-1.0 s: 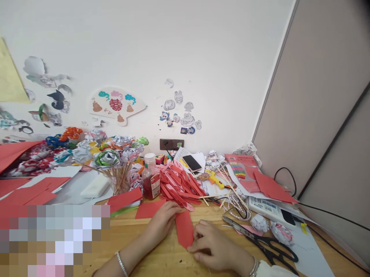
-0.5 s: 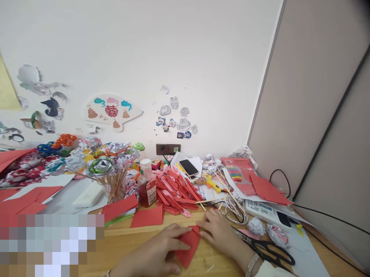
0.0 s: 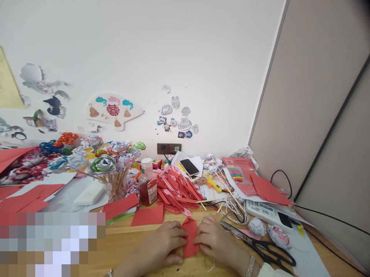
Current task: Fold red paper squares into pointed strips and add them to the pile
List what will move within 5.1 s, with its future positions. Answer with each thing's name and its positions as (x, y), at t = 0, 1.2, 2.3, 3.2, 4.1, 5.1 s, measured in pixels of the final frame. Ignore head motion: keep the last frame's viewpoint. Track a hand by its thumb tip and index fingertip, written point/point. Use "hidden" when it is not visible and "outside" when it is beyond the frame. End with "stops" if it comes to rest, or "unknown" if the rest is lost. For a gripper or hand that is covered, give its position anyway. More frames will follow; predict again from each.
red folded paper: (190, 238) (190, 237) (192, 236) (189, 236) (188, 229) (189, 229)
left hand: (187, 267)/(193, 247) (186, 246)/(187, 251) (188, 245)/(187, 244) (178, 231)/(184, 228) (179, 231)/(178, 236) (177, 231)/(177, 231)
right hand: (196, 243)/(193, 246) (193, 250)/(194, 247) (198, 262)/(193, 261) (196, 258)/(198, 251) (197, 237)/(197, 237) (202, 235)/(197, 238)

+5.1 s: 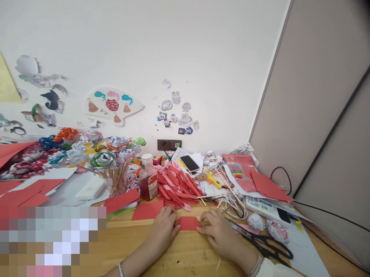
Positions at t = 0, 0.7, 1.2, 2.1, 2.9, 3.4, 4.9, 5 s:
left hand: (176, 225)/(177, 225) (172, 212)/(176, 214) (181, 228)/(180, 229) (181, 225)/(176, 229) (176, 220)/(177, 223) (175, 221)/(176, 224) (181, 222)/(179, 227) (183, 223)/(180, 228)
right hand: (201, 229)/(196, 232) (176, 261)/(172, 241) (198, 225)/(189, 220) (195, 223)/(194, 224) (194, 221)/(190, 220) (202, 226)/(193, 227) (188, 225)/(186, 222) (188, 224)/(186, 222)

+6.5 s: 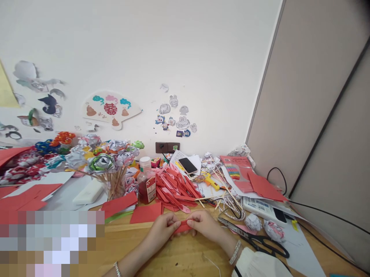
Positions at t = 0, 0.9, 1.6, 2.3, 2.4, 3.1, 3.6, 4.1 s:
red folded paper: (183, 226) (182, 226) (183, 221) (182, 221) (182, 222) (182, 220) (179, 215) (177, 213)
left hand: (184, 220)/(178, 227) (185, 221)/(180, 226) (182, 223)/(178, 221) (184, 222)/(179, 220) (183, 224)/(177, 221) (180, 220)/(174, 219) (175, 211)/(170, 209) (175, 209)/(173, 218)
right hand: (184, 222)/(184, 228) (183, 222)/(184, 227) (187, 224)/(185, 221) (184, 222)/(184, 225) (184, 223)/(185, 226) (185, 221)/(190, 230) (186, 218)/(186, 226) (184, 216)/(185, 233)

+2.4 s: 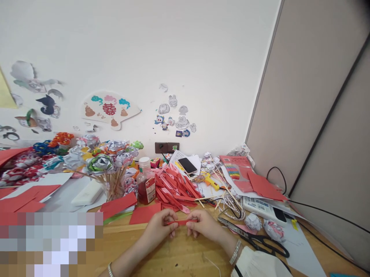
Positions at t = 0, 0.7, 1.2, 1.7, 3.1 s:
red folded paper: (182, 222) (182, 221) (179, 215) (176, 213) (176, 215)
left hand: (183, 224)/(177, 222) (180, 221)/(174, 220) (175, 211)/(170, 209) (175, 210)/(173, 218) (173, 208)/(178, 226)
right hand: (183, 224)/(185, 226) (184, 222)/(190, 231) (186, 218)/(186, 227) (184, 216)/(185, 233) (181, 216)/(186, 231)

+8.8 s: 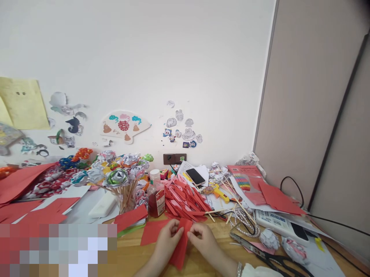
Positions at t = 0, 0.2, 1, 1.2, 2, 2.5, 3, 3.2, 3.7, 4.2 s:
red paper square: (179, 243) (179, 241) (182, 247) (182, 248) (183, 249) (186, 246) (188, 240) (189, 238) (189, 242) (184, 243)
left hand: (187, 226)/(184, 230) (187, 225)/(186, 232) (193, 235)/(189, 242) (193, 235)/(189, 243) (193, 232)/(191, 245) (195, 238)/(191, 248) (197, 248)/(190, 252) (196, 249)/(188, 252) (191, 238)/(190, 253) (189, 229)/(187, 240)
right hand: (186, 232)/(191, 241) (184, 231)/(187, 244) (189, 229)/(193, 231) (188, 229)/(195, 231) (189, 224)/(191, 233) (190, 223)/(195, 232) (193, 219)/(198, 229) (196, 216)/(200, 226) (195, 218)/(197, 227) (192, 222)/(189, 226)

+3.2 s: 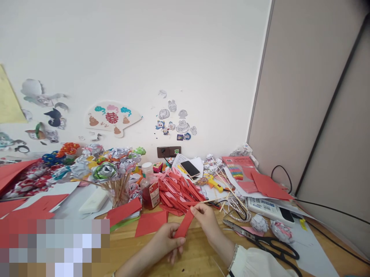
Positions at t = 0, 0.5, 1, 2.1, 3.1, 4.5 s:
red paper square: (183, 228) (183, 231) (178, 233) (179, 238) (178, 243) (177, 245)
left hand: (190, 237)/(183, 241) (185, 228)/(184, 241) (183, 219)/(182, 229) (183, 224)/(185, 226) (186, 225)/(187, 232) (183, 225)/(184, 233)
right hand: (190, 206)/(194, 215) (189, 208)/(191, 216) (186, 213)/(184, 217) (182, 218)/(184, 223) (182, 221)/(189, 228) (183, 223)/(186, 235)

